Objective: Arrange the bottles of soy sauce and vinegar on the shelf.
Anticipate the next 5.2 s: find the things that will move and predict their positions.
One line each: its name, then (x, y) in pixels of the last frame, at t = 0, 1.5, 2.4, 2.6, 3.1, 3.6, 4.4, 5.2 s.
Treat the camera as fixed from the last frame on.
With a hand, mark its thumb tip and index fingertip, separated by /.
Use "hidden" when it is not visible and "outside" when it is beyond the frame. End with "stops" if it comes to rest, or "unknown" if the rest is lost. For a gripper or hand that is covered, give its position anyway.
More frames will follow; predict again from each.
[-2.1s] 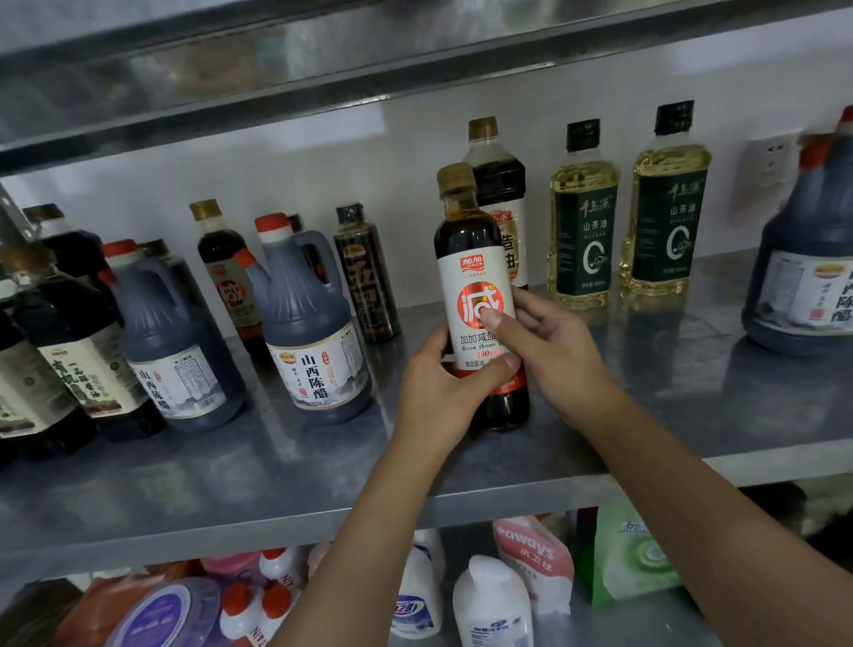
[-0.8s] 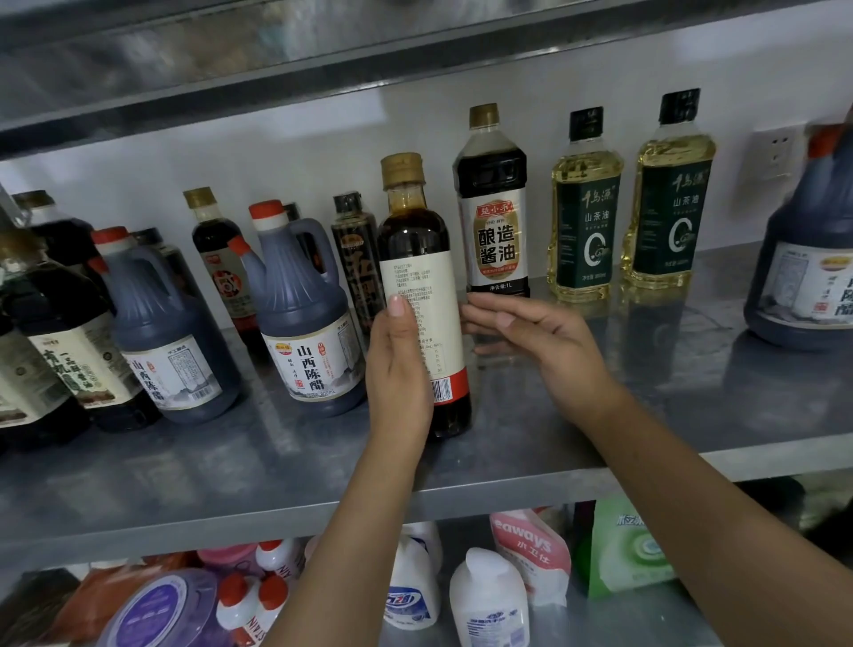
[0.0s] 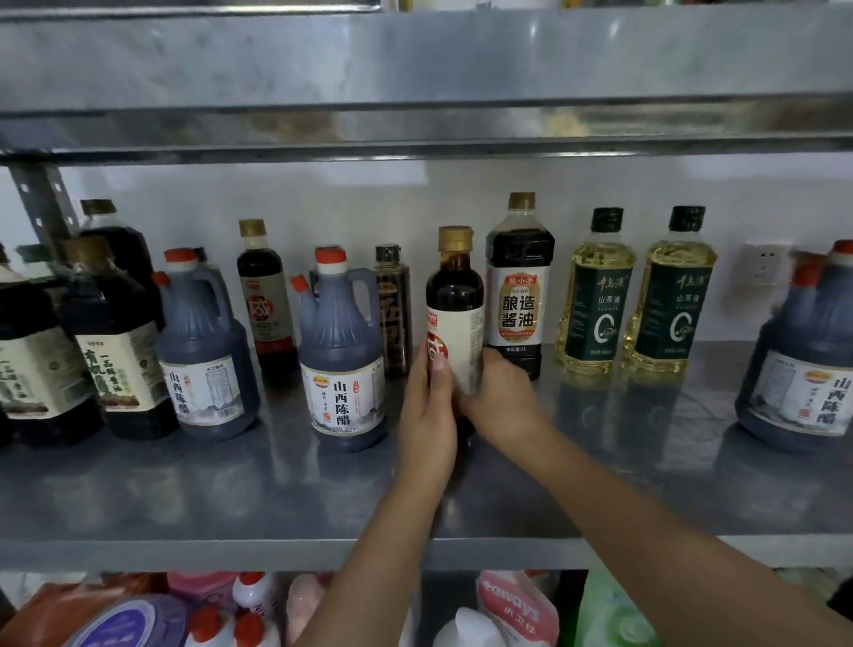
slim soy sauce bottle with red and white label: (456, 331) (445, 295) stops
large square soy sauce bottle: (517, 288) (513, 288) (599, 370) (596, 355) (552, 343) (565, 337) (534, 346) (541, 346)
left hand: (442, 353)/(433, 329) (445, 358)/(443, 337) (565, 395)/(523, 343) (553, 390)/(497, 327) (538, 356)/(501, 315) (528, 359)/(503, 315) (496, 349)/(493, 336) (528, 390)/(494, 338)
right hand: (447, 380)/(461, 360) (484, 324)/(536, 299) (561, 411)/(576, 349) (578, 404)/(584, 344) (571, 369)/(573, 335) (575, 371)/(576, 333) (565, 391)/(585, 332) (541, 396)/(534, 350)

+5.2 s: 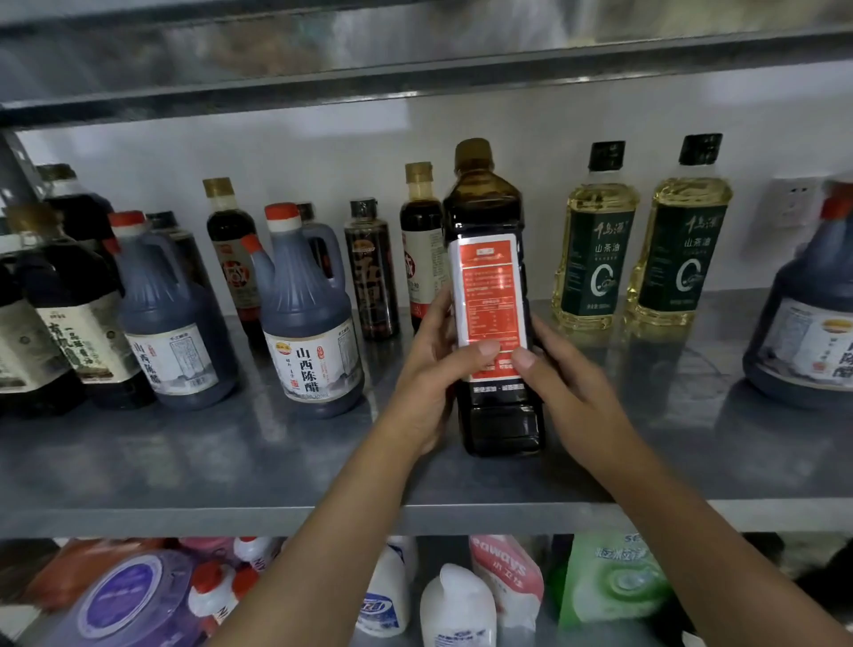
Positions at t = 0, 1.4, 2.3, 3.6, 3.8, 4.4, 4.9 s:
large square soy sauce bottle: (489, 302) (503, 301) (512, 287) (506, 304) (508, 301) (547, 287) (518, 254)
left hand: (498, 351)/(471, 296) (473, 321)/(503, 321) (513, 334)/(471, 278) (510, 334)/(463, 271) (514, 323)/(466, 273) (542, 339)/(507, 288) (462, 312)/(439, 272)
right hand: (511, 357)/(507, 307) (492, 392)/(514, 312) (495, 362)/(518, 295) (526, 347)/(510, 308) (521, 349)/(518, 298) (501, 375)/(573, 310) (479, 335)/(535, 295)

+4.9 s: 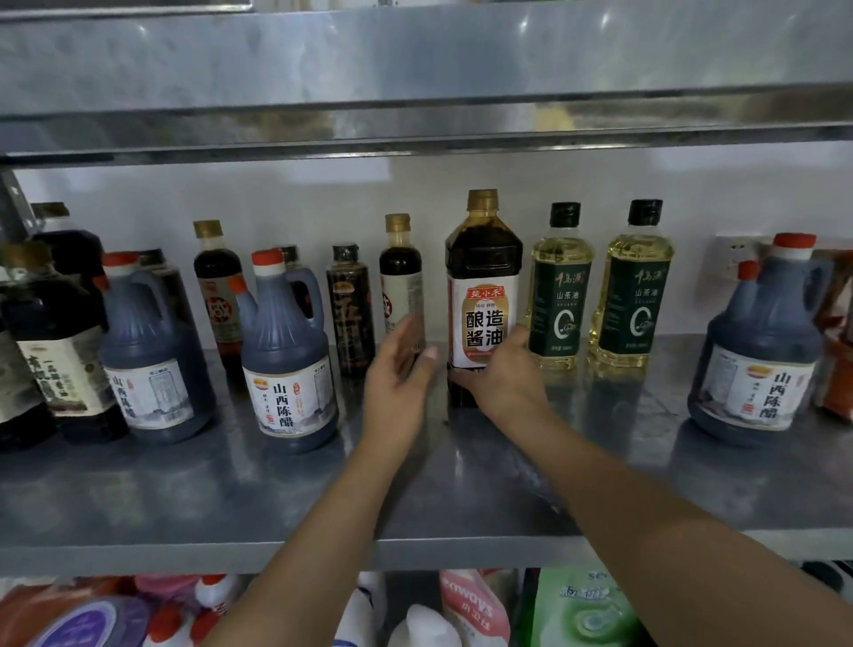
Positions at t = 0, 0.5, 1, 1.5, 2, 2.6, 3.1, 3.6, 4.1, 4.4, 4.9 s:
large square soy sauce bottle: (482, 302) (465, 280) (473, 263) stops
vinegar jug with red cap: (760, 344) (760, 344) (760, 344) (760, 344) (764, 339) (631, 336) (460, 341) stops
left hand: (432, 352)/(411, 315) (419, 363)/(405, 326) (419, 370)/(415, 331) (531, 364)/(521, 320) (795, 396)/(721, 322) (667, 387)/(607, 345) (494, 384)/(455, 355) (454, 356)/(454, 345) (469, 372)/(454, 354) (466, 373)/(453, 354) (435, 350)/(434, 342)
right hand: (450, 373)/(501, 337) (439, 339)/(481, 315) (488, 324)/(519, 303) (698, 342)/(719, 326) (792, 360)/(801, 329) (637, 351)/(647, 319) (465, 350)/(467, 317) (485, 374)/(488, 324) (478, 388)/(477, 335) (482, 388)/(482, 341) (481, 384)/(483, 339)

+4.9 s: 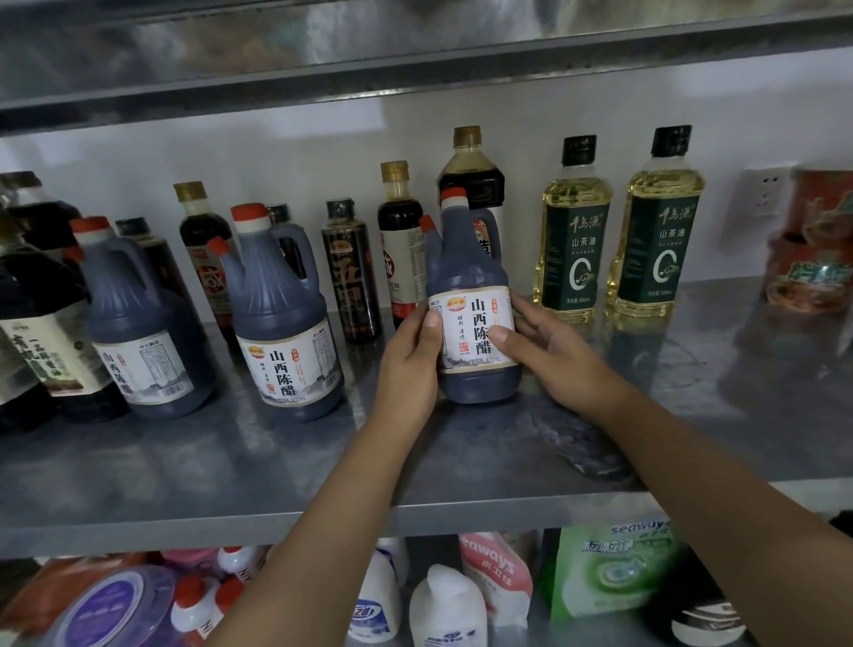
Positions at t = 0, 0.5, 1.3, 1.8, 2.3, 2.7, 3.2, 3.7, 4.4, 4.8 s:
vinegar jug with red cap: (469, 300) (469, 300) (430, 320) (465, 305) (466, 305) (466, 304) (473, 303) (546, 292) (579, 308) (572, 307)
left hand: (442, 305)/(441, 299) (441, 305)/(440, 298) (470, 333)/(404, 300) (486, 357)/(445, 299) (475, 359)/(440, 298) (476, 359)/(440, 294) (478, 325)/(448, 293) (533, 344)/(505, 299) (603, 368)/(536, 291) (594, 367)/(529, 295)
right hand: (493, 341)/(494, 294) (493, 340)/(491, 291) (500, 347)/(486, 302) (491, 372)/(487, 304) (491, 367)/(487, 299) (490, 366)/(487, 298) (487, 339)/(490, 296) (570, 274)/(549, 271) (590, 277)/(555, 272) (575, 290)/(552, 272)

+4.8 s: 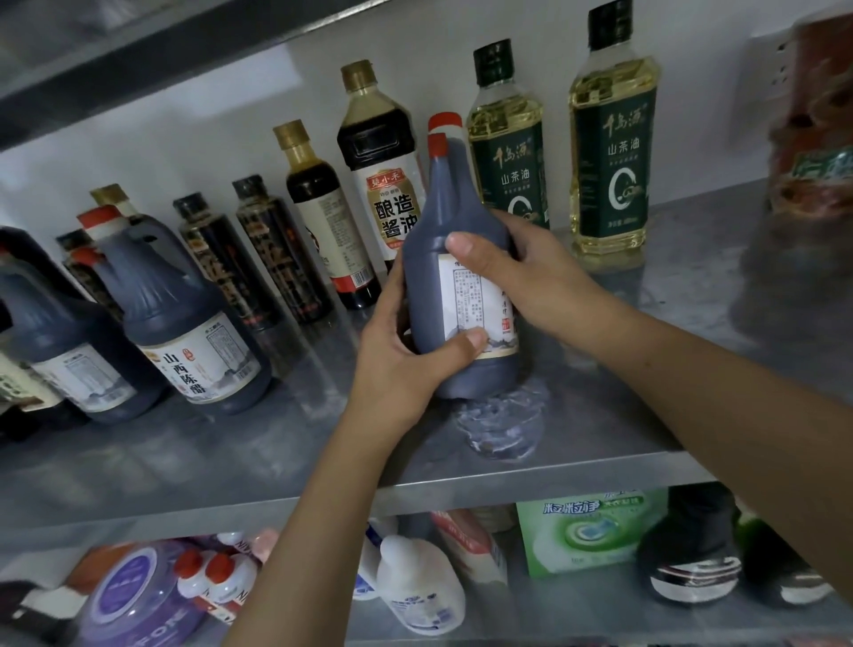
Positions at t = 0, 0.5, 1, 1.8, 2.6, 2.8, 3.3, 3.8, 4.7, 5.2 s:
vinegar jug with red cap: (461, 264) (460, 264) (444, 268) (315, 281) (305, 280) (300, 282) (310, 282) stops
oil bottle with green label: (509, 152) (509, 152) (509, 152) (509, 152) (509, 152) (509, 152) (509, 152) (510, 174) (521, 229) (517, 224)
left hand: (480, 333)/(425, 255) (481, 335)/(425, 257) (486, 339)/(428, 265) (373, 373)/(343, 319) (349, 370)/(323, 336) (333, 377)/(297, 358) (494, 259)/(495, 221) (469, 265)/(485, 217) (511, 174)/(506, 178) (505, 200)/(495, 194)
right hand: (452, 245)/(446, 224) (454, 245)/(447, 223) (415, 265)/(453, 222) (307, 353)/(364, 282) (299, 343)/(356, 272) (311, 345)/(347, 283) (549, 245)/(563, 207) (483, 205)/(541, 153) (479, 234)/(521, 187) (557, 225)/(533, 182)

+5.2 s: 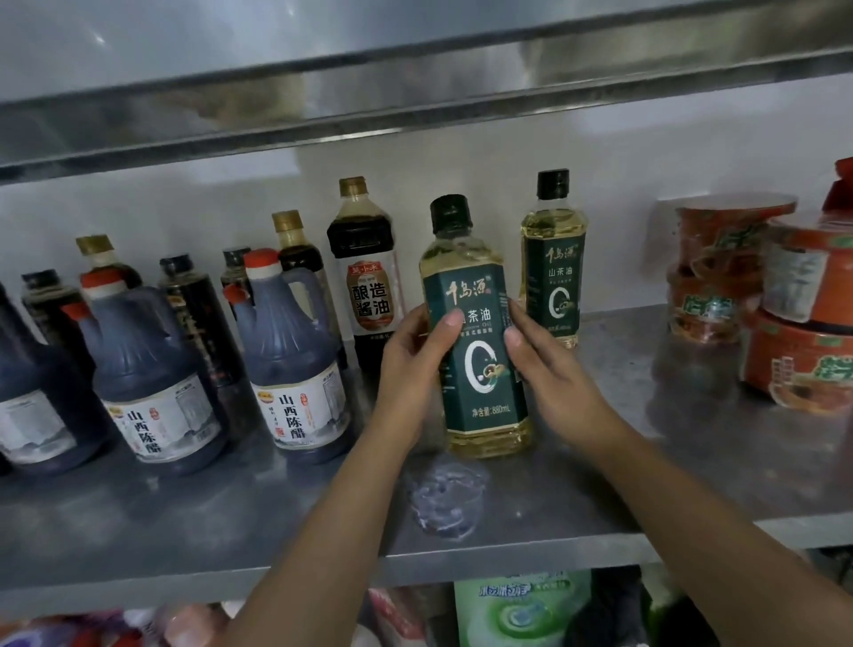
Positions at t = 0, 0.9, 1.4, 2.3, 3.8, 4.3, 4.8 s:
left hand: (465, 313)/(458, 304) (473, 326)/(467, 308) (475, 324)/(467, 307) (468, 329)/(471, 309) (442, 311)/(465, 304) (434, 315)/(453, 304) (466, 309)/(488, 313)
right hand: (504, 339)/(488, 303) (496, 359)/(496, 299) (497, 362)/(500, 303) (474, 375)/(477, 313) (470, 398)/(486, 316) (481, 367)/(496, 304) (505, 339)/(483, 327)

